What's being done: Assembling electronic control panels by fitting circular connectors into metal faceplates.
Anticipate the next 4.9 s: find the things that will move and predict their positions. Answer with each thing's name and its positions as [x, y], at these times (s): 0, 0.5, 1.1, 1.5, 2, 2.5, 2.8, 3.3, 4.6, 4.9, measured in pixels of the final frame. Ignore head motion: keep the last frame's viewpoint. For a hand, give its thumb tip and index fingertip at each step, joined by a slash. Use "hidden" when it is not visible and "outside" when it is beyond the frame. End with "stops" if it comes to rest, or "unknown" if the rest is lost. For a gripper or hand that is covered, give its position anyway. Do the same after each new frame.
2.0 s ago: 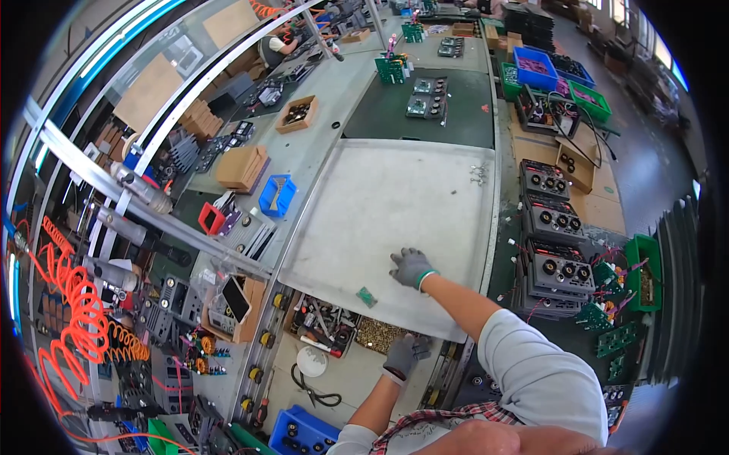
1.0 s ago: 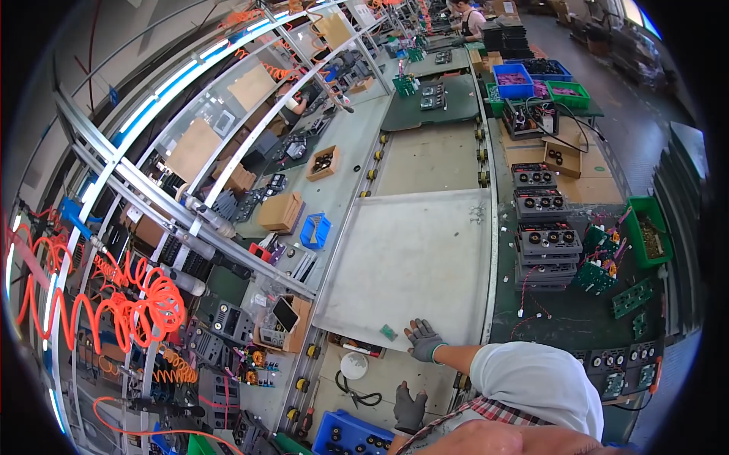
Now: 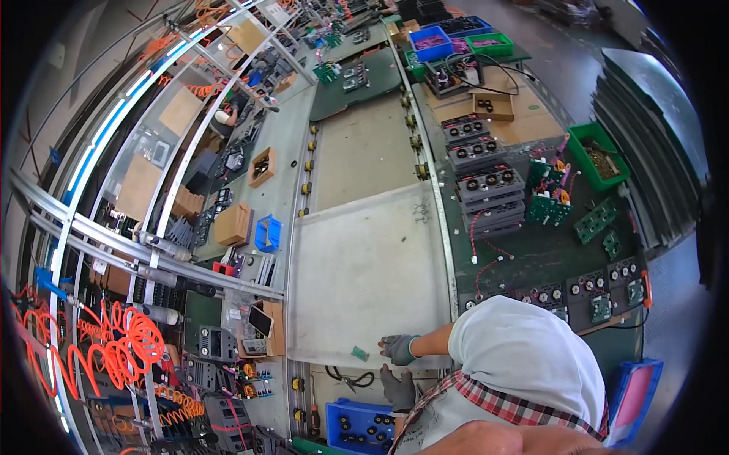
large white tray: [367, 279] [372, 310] [367, 311] [364, 317] [361, 324] [355, 339] stops
bunch of green circuit boards with coils: [549, 196] [544, 195] [545, 195] [592, 169] [366, 257] [302, 276] [297, 277] stops
pair of assembled panels with green boards: [541, 301] [541, 301] [541, 301] [541, 301] [541, 301] [541, 301] [541, 301] [541, 301] [441, 330] [392, 321]
left hand: [408, 369]/[385, 366] [439, 380]/[417, 367] [442, 388]/[422, 373] [449, 385]/[430, 372] [441, 385]/[427, 374] [421, 392]/[413, 387] [418, 390]/[412, 385] [433, 387]/[428, 379] [458, 413]/[451, 408] [465, 423]/[459, 419]
right hand: [393, 361]/[381, 351] [558, 189]/[572, 179] [550, 154]/[550, 162] [569, 92]/[575, 109] [338, 195]/[342, 204] [281, 250]/[287, 256] [280, 257]/[284, 249] [453, 280]/[449, 278] [454, 282]/[446, 281] [390, 283]/[387, 278]

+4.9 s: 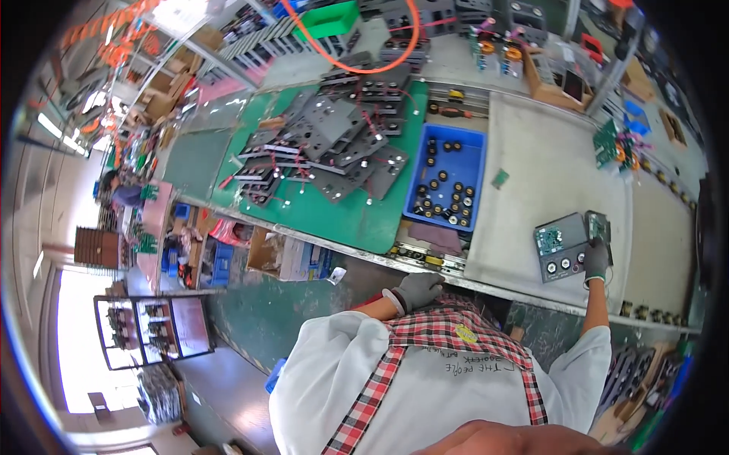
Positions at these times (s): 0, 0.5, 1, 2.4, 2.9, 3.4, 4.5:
pair of assembled panels with green boards: [572, 243] [569, 228] stops
small cardboard box of nuts: hidden [264, 127] [264, 127] [246, 124] [229, 150] [212, 145] [212, 145]
stack of gray faceplates with connectors: [262, 173] [262, 173] [260, 175] [268, 179] [258, 155] [246, 141] [242, 143]
gray metal faceplate with red wire: [326, 123] [326, 123] [326, 123] [326, 123] [326, 123] [326, 123] [306, 127]
left hand: [439, 287]/[442, 279] [336, 207]/[333, 199] [267, 191]/[257, 196] [243, 132]/[245, 134] [228, 172]/[228, 174] [255, 171]/[251, 157] [274, 151]/[284, 150]
right hand: [590, 246]/[593, 243] [578, 233]/[590, 224] [445, 210]/[448, 193] [287, 180]/[288, 186] [275, 148]/[272, 151] [258, 161]/[269, 155] [307, 143]/[308, 136]

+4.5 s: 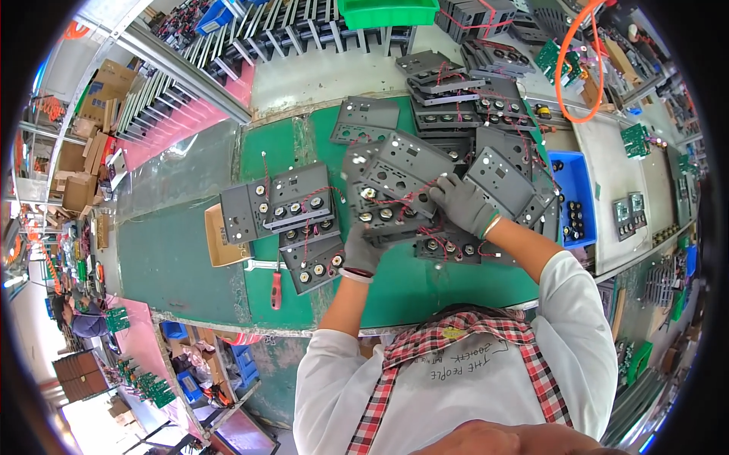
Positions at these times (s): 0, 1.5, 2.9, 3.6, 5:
bunch of gray faceplates with connectors and wires: [385, 213] [330, 180] [364, 193] stops
gray metal faceplate with red wire: [407, 172] [443, 196] [503, 178] [461, 185] [461, 185]
gray metal faceplate with red wire: hidden hidden [454, 272] [495, 260] [457, 273]
left hand: [367, 222]/[377, 214] [317, 130]/[312, 130] [445, 315]/[434, 290] [451, 277]/[438, 271] [357, 230]/[346, 218]
right hand: [444, 200]/[436, 189] [465, 242]/[467, 230] [533, 203]/[527, 196] [494, 302]/[484, 289] [481, 295]/[476, 284]

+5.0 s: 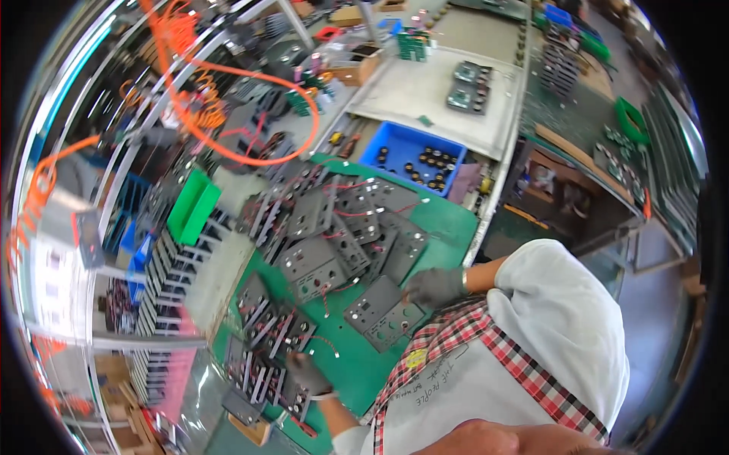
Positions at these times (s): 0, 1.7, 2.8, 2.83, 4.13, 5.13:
gray metal faceplate with red wire: [384, 313] [399, 333] [429, 288] [429, 288] [432, 281] [432, 281]
black and brass circular connector: hidden hidden [426, 182] [426, 182] [459, 248] [458, 284]
left hand: [301, 352]/[291, 351] [435, 334]/[410, 334] [454, 303]/[449, 297] [454, 303]/[450, 296] [465, 263]/[457, 260] [451, 293]/[448, 277]
right hand: [422, 304]/[407, 303] [515, 215]/[514, 215] [423, 179]/[413, 174] [430, 189]/[419, 184] [468, 251]/[450, 244] [465, 277]/[453, 270]

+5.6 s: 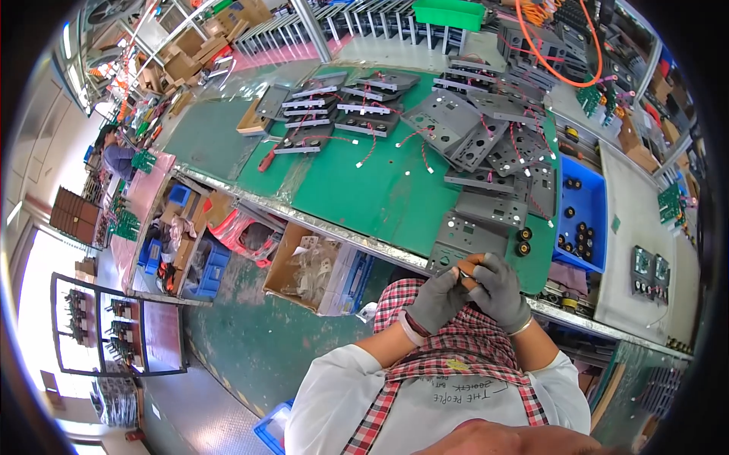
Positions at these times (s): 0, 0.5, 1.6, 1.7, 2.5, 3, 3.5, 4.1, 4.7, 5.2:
gray metal faceplate with red wire: [467, 246] [467, 247] [459, 267] [461, 263] [462, 259] [464, 267] [467, 261] [459, 260] [475, 251] [475, 251]
black and brass circular connector: [465, 274] [442, 302] [433, 278] [435, 274] hidden hidden [440, 269] [432, 267] [445, 264] [445, 264]
black and brass circular connector: [523, 248] [523, 248] [523, 248] [523, 248] [523, 248] [523, 248] [523, 248] [523, 248] [475, 292] [459, 271]
left hand: [452, 268]/[470, 264] [429, 295]/[440, 296] [440, 299]/[442, 282] [417, 275]/[436, 267] [414, 270]/[430, 262] [417, 274]/[433, 266] [417, 273]/[437, 266] [408, 263]/[424, 268] [463, 302]/[466, 290] [437, 270]/[455, 269]
right hand: [470, 286]/[470, 270] [464, 260]/[458, 248] [455, 279]/[445, 271] [453, 277]/[444, 270] [435, 280]/[433, 268] [435, 282]/[437, 277] [441, 272]/[452, 269] [522, 258]/[533, 248] [477, 298]/[470, 283] [466, 277]/[477, 261]

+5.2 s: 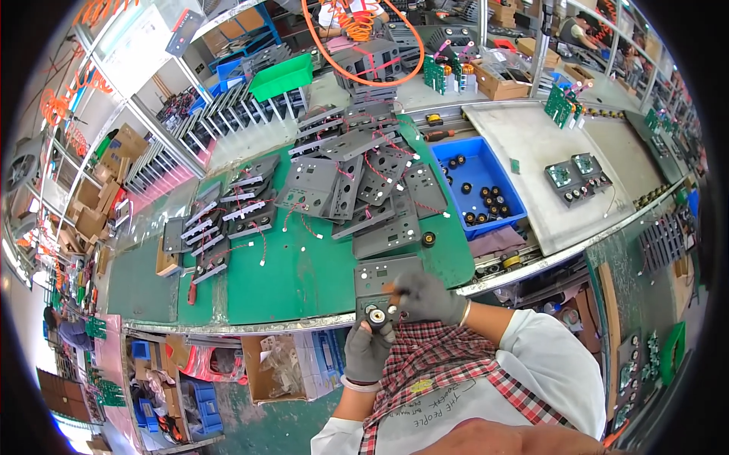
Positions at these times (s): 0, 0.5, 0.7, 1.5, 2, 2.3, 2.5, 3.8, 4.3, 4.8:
gray metal faceplate with red wire: [387, 286] [387, 286] [387, 286] [391, 300] [397, 307] [397, 303] stops
black and brass circular connector: [369, 313] [369, 313] [369, 313] [372, 317] [379, 327] [378, 322] stops
black and brass circular connector: [376, 316] [388, 327] [372, 319] [391, 324] [400, 327] [400, 324] [399, 324] hidden hidden hidden
left hand: [362, 323]/[380, 311] [374, 322]/[390, 306] [362, 327]/[379, 316] [383, 325]/[393, 322] [395, 329]/[399, 323] [395, 328]/[397, 320] [394, 329]/[397, 322] [386, 330]/[391, 308] stops
right hand: [393, 313]/[394, 295] [399, 328]/[392, 317] [396, 311]/[388, 301] [394, 305]/[387, 306] [402, 298]/[393, 305] [402, 292]/[394, 300] [403, 293]/[394, 300] [405, 322]/[396, 320] [402, 324]/[399, 312] [399, 322]/[394, 319]

